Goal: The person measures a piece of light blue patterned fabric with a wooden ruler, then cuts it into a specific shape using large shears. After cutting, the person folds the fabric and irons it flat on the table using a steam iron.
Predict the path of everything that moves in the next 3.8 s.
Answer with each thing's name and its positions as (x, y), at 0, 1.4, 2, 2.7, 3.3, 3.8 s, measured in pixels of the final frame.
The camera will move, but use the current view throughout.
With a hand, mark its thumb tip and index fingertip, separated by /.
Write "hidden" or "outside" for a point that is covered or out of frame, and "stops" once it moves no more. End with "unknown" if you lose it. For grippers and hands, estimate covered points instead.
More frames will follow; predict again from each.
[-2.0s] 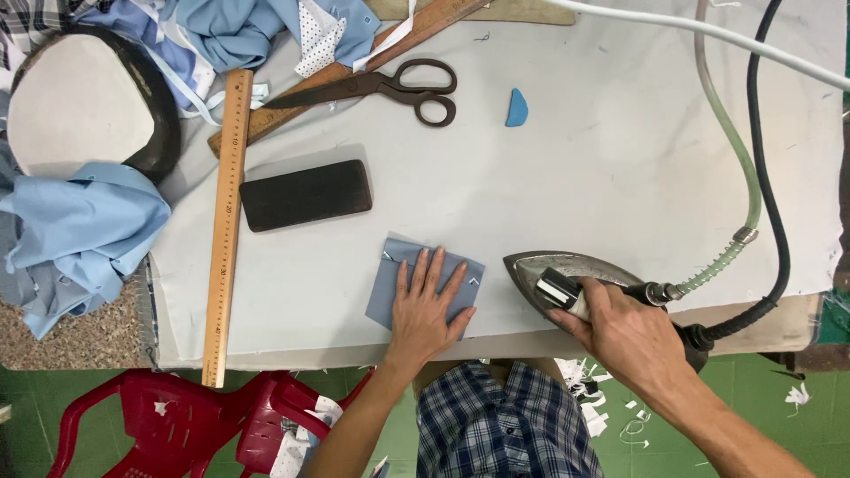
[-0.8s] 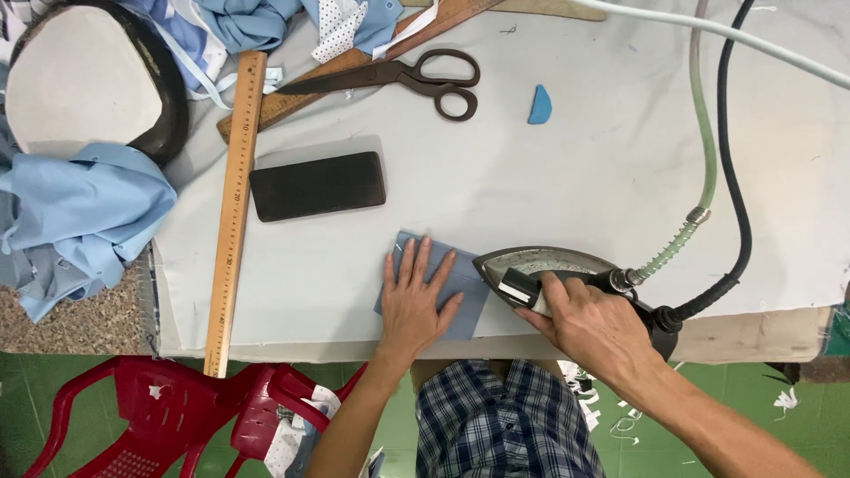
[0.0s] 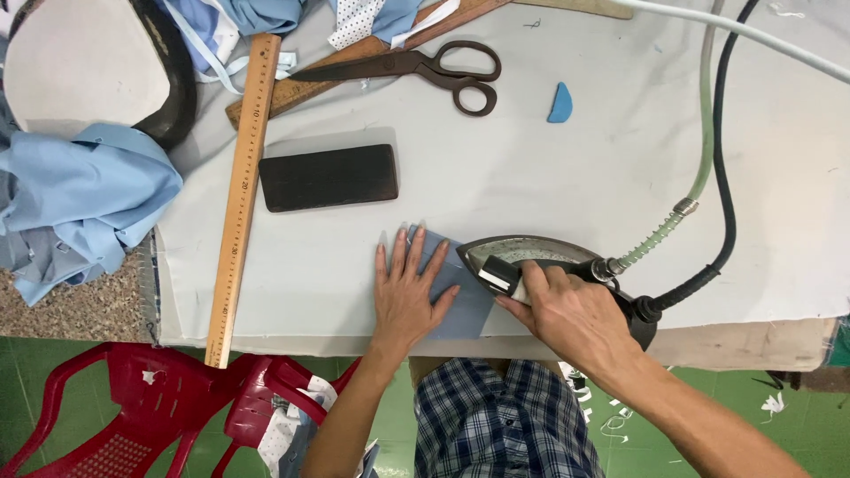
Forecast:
steam iron: (555, 281) (566, 288) (532, 271) (478, 244) (488, 255) (480, 238)
black rectangular block: (328, 178) (328, 178) (328, 178) (328, 180) (317, 281) (549, 343)
grey-blue fabric pocket piece: (445, 285) (452, 283) (454, 286) (466, 269) stops
left hand: (458, 288)/(446, 245) (463, 292)/(447, 245) (455, 287)/(434, 241) (365, 198)/(342, 151) (354, 277)/(306, 258) (585, 352)/(561, 306)
right hand: (501, 302)/(536, 276) (520, 314)/(549, 276) (480, 289)/(514, 255) (421, 248)/(460, 233) (555, 305)/(493, 264) (424, 246)/(456, 223)

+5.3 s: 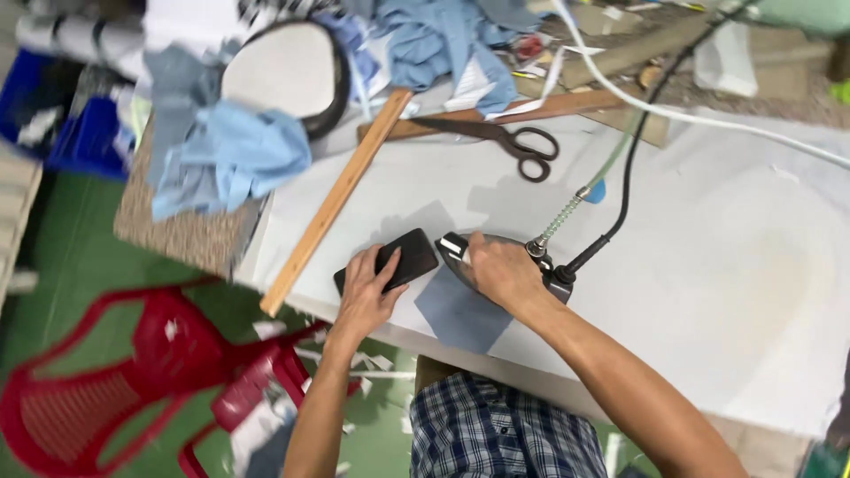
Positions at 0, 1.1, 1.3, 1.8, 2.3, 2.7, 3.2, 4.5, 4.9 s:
steam iron: (502, 268) (643, 328) (643, 328) (643, 328) (643, 328) (643, 328) (643, 328) (661, 306) (700, 270)
black rectangular block: (388, 263) (438, 234) (403, 209) (388, 191) (388, 191) (388, 191) (388, 191) (375, 195) (403, 250)
grey-blue fabric pocket piece: (461, 309) (461, 309) (461, 309) (455, 294) (449, 292) (464, 312) (345, 234) (229, 164) (229, 164)
large light blue patterned fabric piece: (438, 46) (438, 46) (438, 46) (438, 46) (438, 46) (438, 46) (438, 46) (438, 46) (439, 64)
left hand: (404, 288)/(396, 249) (431, 262)/(457, 230) (424, 241)/(433, 210) (468, 327)/(480, 292) (470, 316)/(481, 284) (474, 286)/(470, 277) (325, 224)/(327, 222) (440, 214)/(424, 174) (427, 98)/(401, 61)
right hand: (473, 265)/(483, 250) (592, 358)/(630, 340) (523, 342)/(544, 324) (501, 338)/(519, 322) (505, 325)/(514, 308) (483, 297)/(501, 259) (355, 219)/(357, 217) (663, 258)/(697, 261) (708, 219)/(735, 222)

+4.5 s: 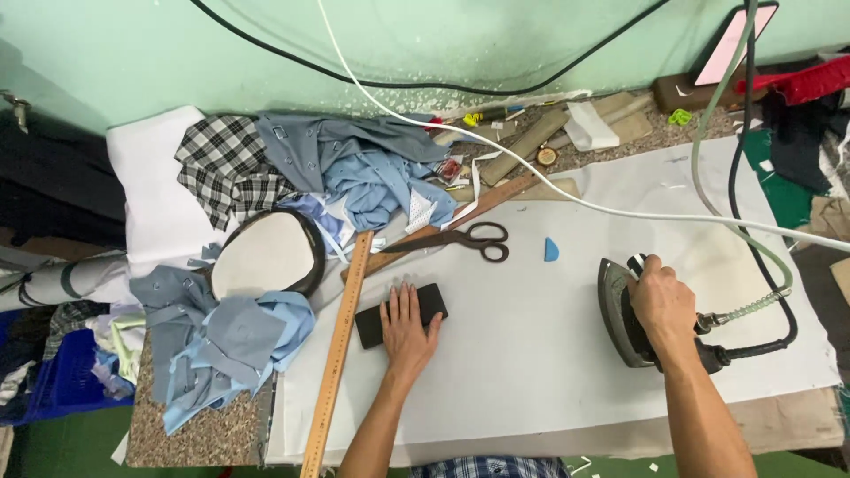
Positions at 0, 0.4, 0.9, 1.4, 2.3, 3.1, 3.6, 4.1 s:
steam iron: (648, 316) (658, 275) (652, 260) (654, 232) stops
white fabric piece: hidden hidden hidden (405, 363) (425, 331) (562, 397) (280, 152) (280, 152)
small light blue patterned fabric piece: hidden hidden hidden (486, 385) (576, 375) (588, 329) (556, 369) (517, 379)
large light blue patterned fabric piece: (379, 189) (391, 200) (351, 204) (431, 283) (431, 283) (431, 283) (451, 268) (450, 291)
left hand: (437, 314)/(410, 286) (390, 227)/(362, 209) (285, 259)/(271, 239) (520, 414)/(509, 394) (415, 320)/(429, 310) (557, 406)/(563, 386) (434, 311)/(420, 271) (356, 287)/(362, 288)
right hand: (627, 277)/(652, 269) (640, 235)/(660, 230) (638, 219)/(650, 213) (493, 371)/(495, 314) (556, 345)/(563, 310) (576, 385)/(560, 363) (579, 362)/(578, 343) (559, 336)/(569, 314)

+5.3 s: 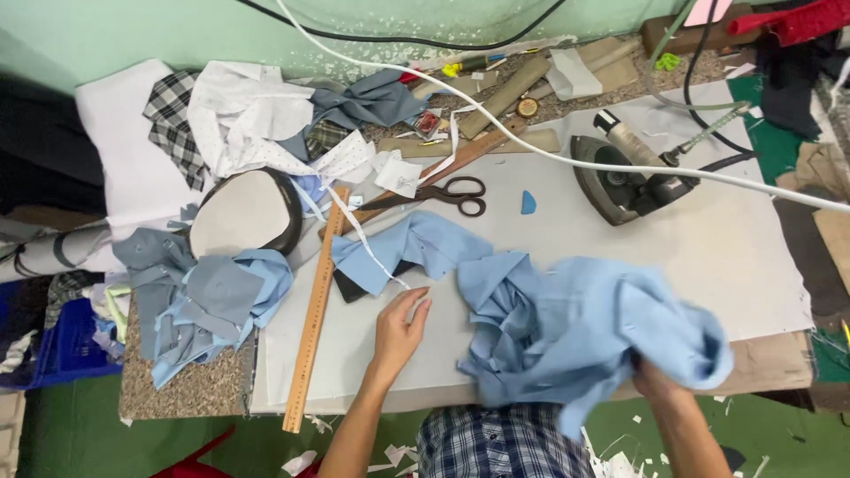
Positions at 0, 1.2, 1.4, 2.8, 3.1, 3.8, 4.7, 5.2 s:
small light blue patterned fabric piece: (502, 339) (502, 339) (503, 323) (446, 350) (450, 311) (469, 303) (505, 286) (460, 317)
long light blue patterned fabric piece: (432, 246) (476, 229) (479, 213) (479, 213) (479, 213) (479, 213) (567, 175) (426, 318)
large light blue patterned fabric piece: (618, 329) (318, 331) (310, 273) (355, 241) stops
left hand: (427, 302)/(425, 289) (311, 355)/(307, 330) (307, 303)/(296, 278) (361, 319)/(360, 318) (384, 286)/(381, 279) (378, 290)/(373, 278) (463, 337)/(445, 302) (381, 316)/(387, 298)
right hand: (634, 305)/(632, 299) (460, 262)/(467, 258) (531, 317)/(541, 322) (529, 314)/(523, 307) (514, 264)/(519, 252) (552, 265)/(558, 259) (583, 144)/(589, 140) (474, 292)/(465, 273)

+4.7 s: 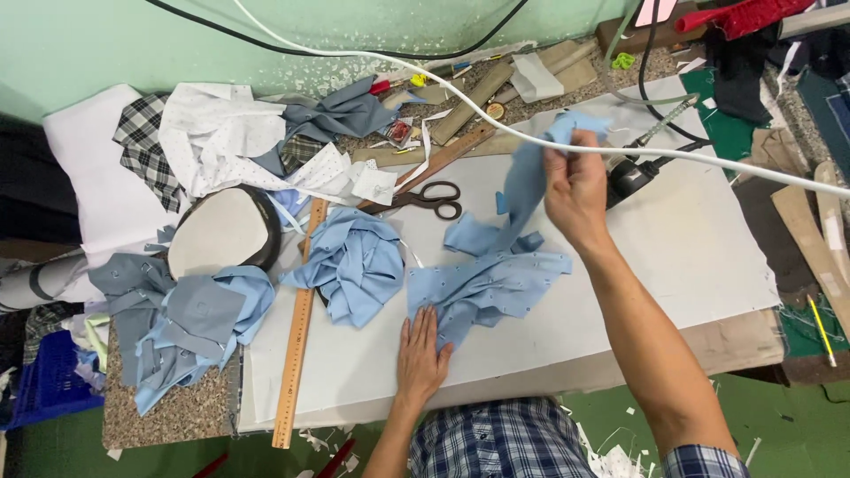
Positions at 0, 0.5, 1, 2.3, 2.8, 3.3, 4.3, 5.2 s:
small light blue patterned fabric piece: (485, 289) (469, 312) stops
long light blue patterned fabric piece: (529, 179) (406, 330) (480, 279) (414, 237) (438, 284) (424, 288) (415, 296) (339, 352)
left hand: (452, 343)/(431, 310) (368, 328)/(371, 311) (317, 332)/(320, 311) (278, 290)/(278, 288) (414, 378)/(420, 367) (395, 348)/(379, 323) (430, 374)/(391, 345) (318, 414)/(324, 399)
right hand: (549, 147)/(554, 144) (457, 298)/(448, 280) (669, 211)/(678, 204) (642, 217)/(657, 199) (663, 248)/(666, 244) (487, 333)/(486, 314) (441, 354)/(436, 346) (407, 262)/(410, 246)

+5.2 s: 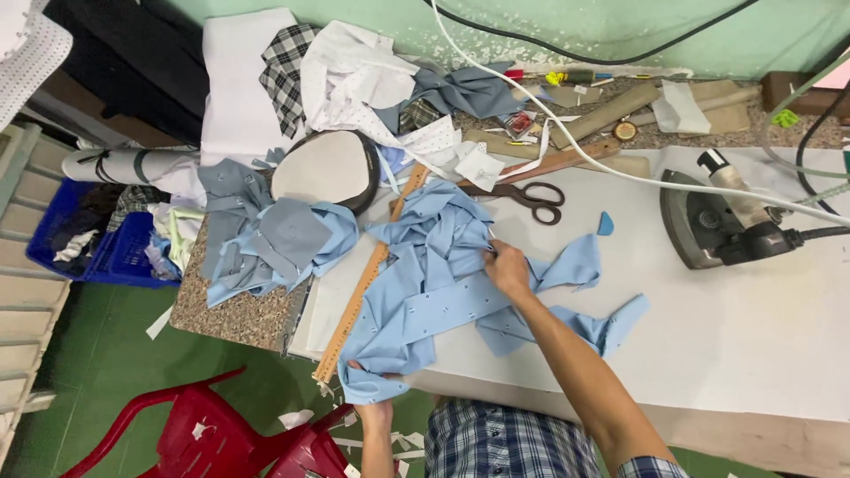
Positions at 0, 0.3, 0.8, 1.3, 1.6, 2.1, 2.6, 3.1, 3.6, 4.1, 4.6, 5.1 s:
long light blue patterned fabric piece: (412, 319) (403, 316) (323, 137) (590, 125) stops
large light blue patterned fabric piece: (445, 232) (516, 246) (627, 296) (632, 297) (646, 301) (650, 286) (663, 181) (561, 294) (567, 300) (528, 241) (581, 210) (522, 252)
left hand: (350, 364)/(357, 353) (351, 360)/(359, 344) (249, 128)/(268, 108) (532, 237)/(529, 218) (612, 309)/(627, 275) (455, 159)/(461, 143) (362, 168)/(369, 153) (425, 285)/(427, 271) (538, 305)/(549, 270) (453, 190)/(477, 173) (385, 230)/(390, 232) (403, 313)/(405, 300)
right hand: (483, 255)/(491, 240) (578, 271)/(588, 291) (672, 359)/(694, 349) (645, 319)/(660, 294) (631, 308)/(625, 291) (694, 236)/(690, 227) (695, 251)/(704, 251) (562, 337)/(562, 330) (561, 308)/(562, 301) (648, 225)/(644, 223) (720, 280)/(745, 218) (632, 338)/(622, 304)

